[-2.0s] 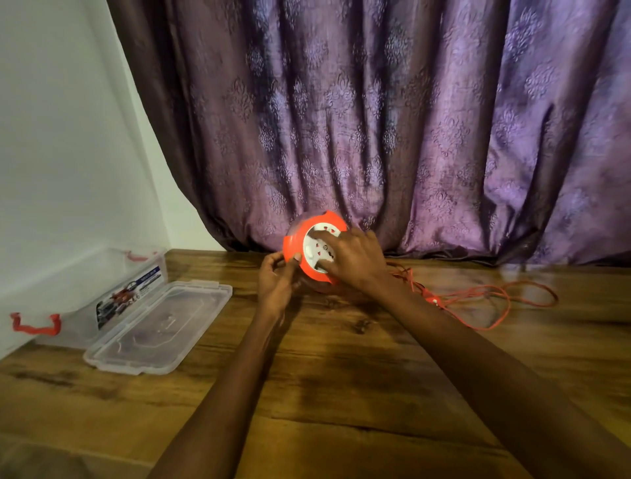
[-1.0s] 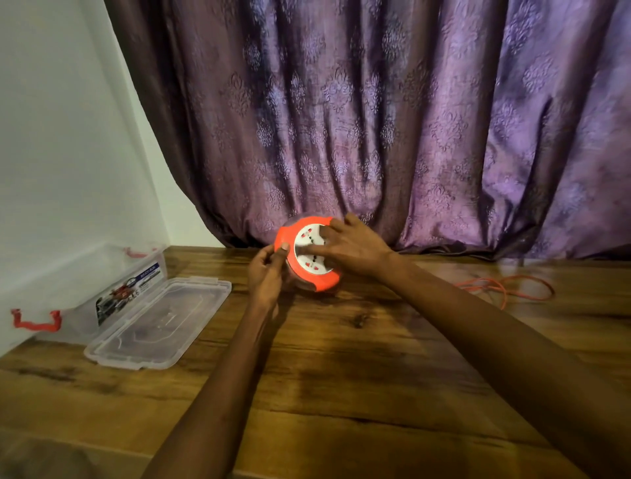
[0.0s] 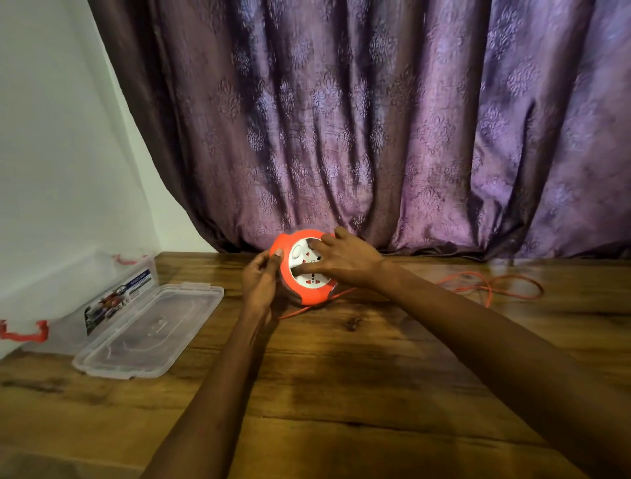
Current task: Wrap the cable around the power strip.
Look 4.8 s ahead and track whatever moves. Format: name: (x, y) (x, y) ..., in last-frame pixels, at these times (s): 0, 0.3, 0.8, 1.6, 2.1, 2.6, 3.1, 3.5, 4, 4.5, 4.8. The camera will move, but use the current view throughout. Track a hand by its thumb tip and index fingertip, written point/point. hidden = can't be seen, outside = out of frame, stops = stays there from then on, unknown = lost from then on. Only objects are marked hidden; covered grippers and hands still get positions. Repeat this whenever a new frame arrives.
round orange and white power strip reel: (307, 267) (313, 246) (313, 242) (314, 251) (306, 243) (285, 238) (283, 229) (290, 237) (300, 252) (322, 243) (303, 241)
orange cable with plug: (473, 286) (473, 286) (453, 288) (447, 287) (425, 296) (404, 288) (382, 264) (384, 278) (376, 299) (382, 294) (349, 300)
left hand: (283, 248)/(286, 251) (294, 253)/(286, 249) (306, 258)/(293, 250) (298, 256)/(291, 251) (289, 257)/(279, 251) (268, 254)/(262, 253) (265, 249)/(260, 244) (270, 253)/(266, 247) (279, 258)/(279, 251) (305, 263)/(294, 251) (282, 250)/(277, 244)
right hand: (318, 266)/(296, 268) (310, 255)/(318, 225) (322, 238)/(319, 250) (322, 264)/(310, 235) (334, 256)/(338, 246) (333, 278)/(332, 270) (382, 233)/(373, 239) (380, 244)/(384, 240) (318, 267)/(300, 245) (323, 230)/(323, 253) (321, 243)/(324, 241)

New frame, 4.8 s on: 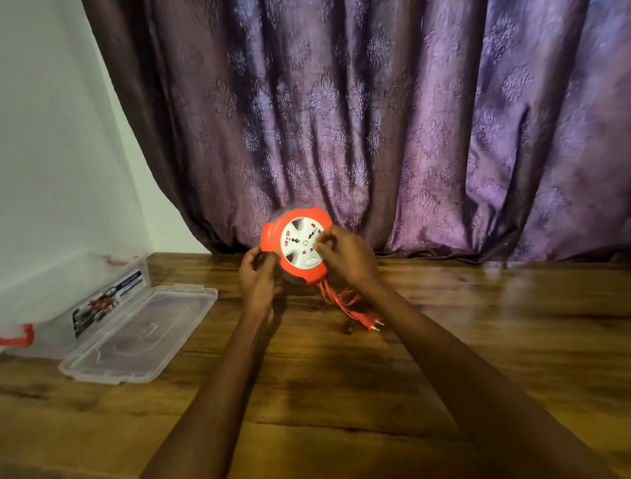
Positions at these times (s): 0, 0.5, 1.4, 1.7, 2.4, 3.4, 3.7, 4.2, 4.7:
round orange and white power strip reel: (299, 243) (296, 261) (277, 242) (272, 240) (276, 241) (272, 242) (274, 245) (258, 243) (263, 240)
orange cable with plug: (345, 303) (339, 316) (328, 306) (324, 296) (346, 279) (338, 265) (347, 276) (335, 275) (334, 288)
left hand: (277, 253)/(272, 246) (276, 250)/(276, 254) (260, 256)/(250, 253) (258, 256)/(248, 256) (254, 256)/(251, 254) (253, 257)/(253, 254) (253, 259)/(252, 258) (243, 258)/(239, 258) (245, 254)/(242, 253)
right hand: (317, 245)/(320, 243) (310, 263)/(286, 259) (309, 274)/(327, 274) (302, 284)/(318, 276) (368, 281)/(372, 274) (340, 252)/(343, 251) (341, 264)/(333, 270) (330, 294)/(328, 287) (333, 246)/(329, 256)

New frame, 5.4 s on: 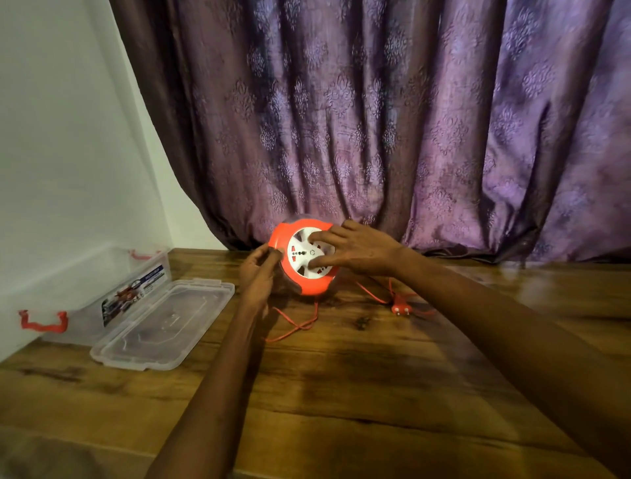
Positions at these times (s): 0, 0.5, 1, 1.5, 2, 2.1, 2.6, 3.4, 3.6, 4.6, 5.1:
round orange and white power strip reel: (306, 255) (318, 256) (316, 247) (311, 242) (273, 231) (272, 230) (269, 228) (247, 233) (249, 233) (262, 237) (252, 229)
orange cable with plug: (365, 296) (345, 302) (322, 303) (314, 295) (321, 277) (324, 278) (340, 270) (358, 266) (351, 267) (356, 272) (351, 267)
left hand: (281, 252)/(284, 252) (298, 253)/(296, 248) (300, 251)/(290, 244) (305, 254)/(293, 260) (263, 244)/(258, 242) (261, 244)/(259, 241) (246, 246)/(257, 247) (243, 246)/(241, 247) (236, 248)/(240, 249) (248, 250)/(247, 253) (240, 248)/(244, 250)
right hand: (338, 252)/(314, 261) (329, 269)/(311, 244) (307, 253)/(320, 223) (307, 244)/(321, 221) (327, 256)/(326, 263) (329, 257)/(327, 250) (302, 261)/(297, 254) (299, 299)/(299, 306) (311, 284)/(313, 294) (389, 257)/(385, 255) (314, 297)/(326, 307)

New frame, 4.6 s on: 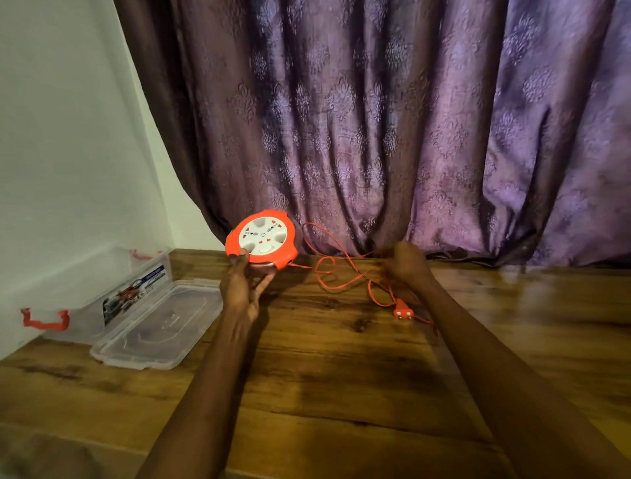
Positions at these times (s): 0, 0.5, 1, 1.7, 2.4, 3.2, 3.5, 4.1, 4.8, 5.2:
round orange and white power strip reel: (262, 239) (253, 231) (255, 243) (278, 239) (305, 240) (297, 252) (310, 267) (309, 245) (283, 239) (268, 241)
orange cable with plug: (355, 275) (348, 269) (365, 264) (369, 307) (369, 307) (369, 307) (337, 329) (314, 316) (297, 307) (295, 300)
left hand: (248, 251)/(248, 255) (240, 250)/(244, 251) (243, 254)/(244, 255) (261, 251)/(261, 246) (290, 253)/(290, 247) (280, 256)/(283, 254) (291, 264)/(294, 258) (299, 256)/(296, 251) (265, 248)/(263, 248) (254, 250)/(248, 252)
right hand: (389, 260)/(385, 258) (313, 299)/(325, 309) (399, 252)/(393, 243) (355, 244)/(347, 240) (304, 254)/(302, 222) (328, 255)/(303, 254) (330, 266)/(307, 276) (300, 250)/(320, 228) (311, 273)/(322, 276) (307, 282)/(300, 283)

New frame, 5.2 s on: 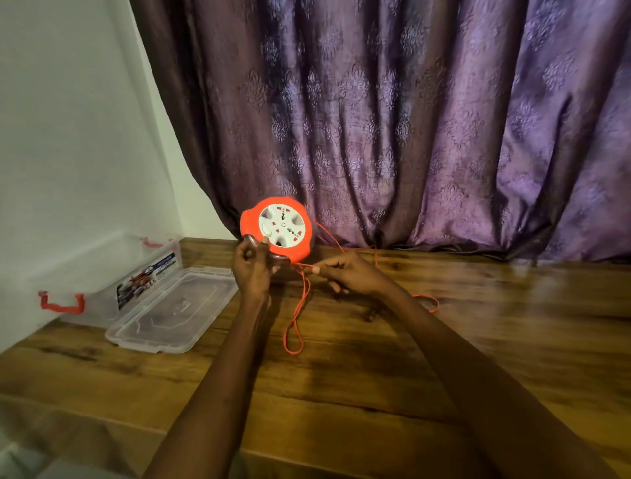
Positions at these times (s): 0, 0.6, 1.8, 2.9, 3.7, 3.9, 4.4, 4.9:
round orange and white power strip reel: (278, 229) (270, 231) (322, 237) (312, 249) (299, 237) (275, 234) (275, 237) (270, 233)
orange cable with plug: (308, 286) (348, 272) (351, 299) (340, 314) (398, 289) (389, 276) (394, 272) (399, 272)
left hand: (264, 238)/(258, 240) (262, 241)/(252, 244) (305, 244)/(297, 238) (295, 240)/(294, 244) (284, 242)/(277, 243) (259, 243)/(258, 243) (259, 245)/(258, 244) (254, 243)/(254, 243)
right hand: (317, 270)/(309, 272) (363, 301)/(366, 296) (324, 253)/(317, 221) (330, 258)/(306, 241) (329, 241)/(336, 230) (332, 274)/(327, 278) (316, 257)/(315, 266) (342, 269)/(348, 262)

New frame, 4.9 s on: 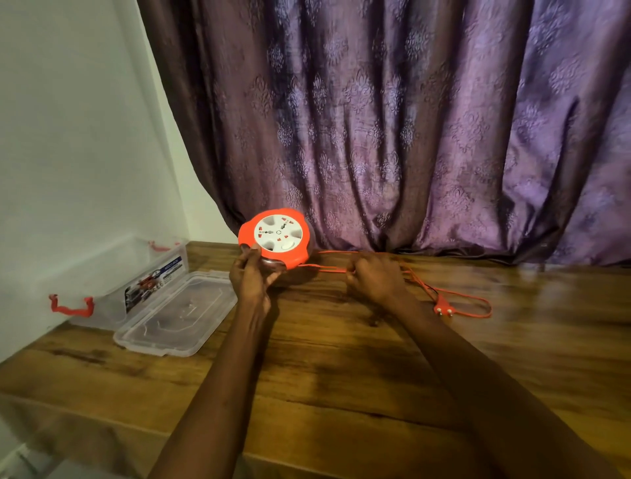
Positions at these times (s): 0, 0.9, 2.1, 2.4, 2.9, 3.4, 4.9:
round orange and white power strip reel: (275, 237) (314, 254) (313, 256) (323, 250) (335, 246) (302, 233) (314, 241)
orange cable with plug: (404, 277) (443, 292) (373, 313) (366, 314) (348, 313) (332, 304) (360, 293)
left hand: (260, 247)/(260, 247) (292, 245)/(294, 244) (291, 248)/(294, 248) (306, 248)/(301, 244) (327, 259)/(316, 255) (289, 245)/(284, 249) (292, 246)/(294, 248)
right hand: (347, 273)/(353, 266) (338, 265)/(318, 254) (332, 265)/(309, 261) (334, 263)/(318, 237) (330, 236)/(336, 255) (316, 282)/(339, 277) (333, 257)/(321, 235)

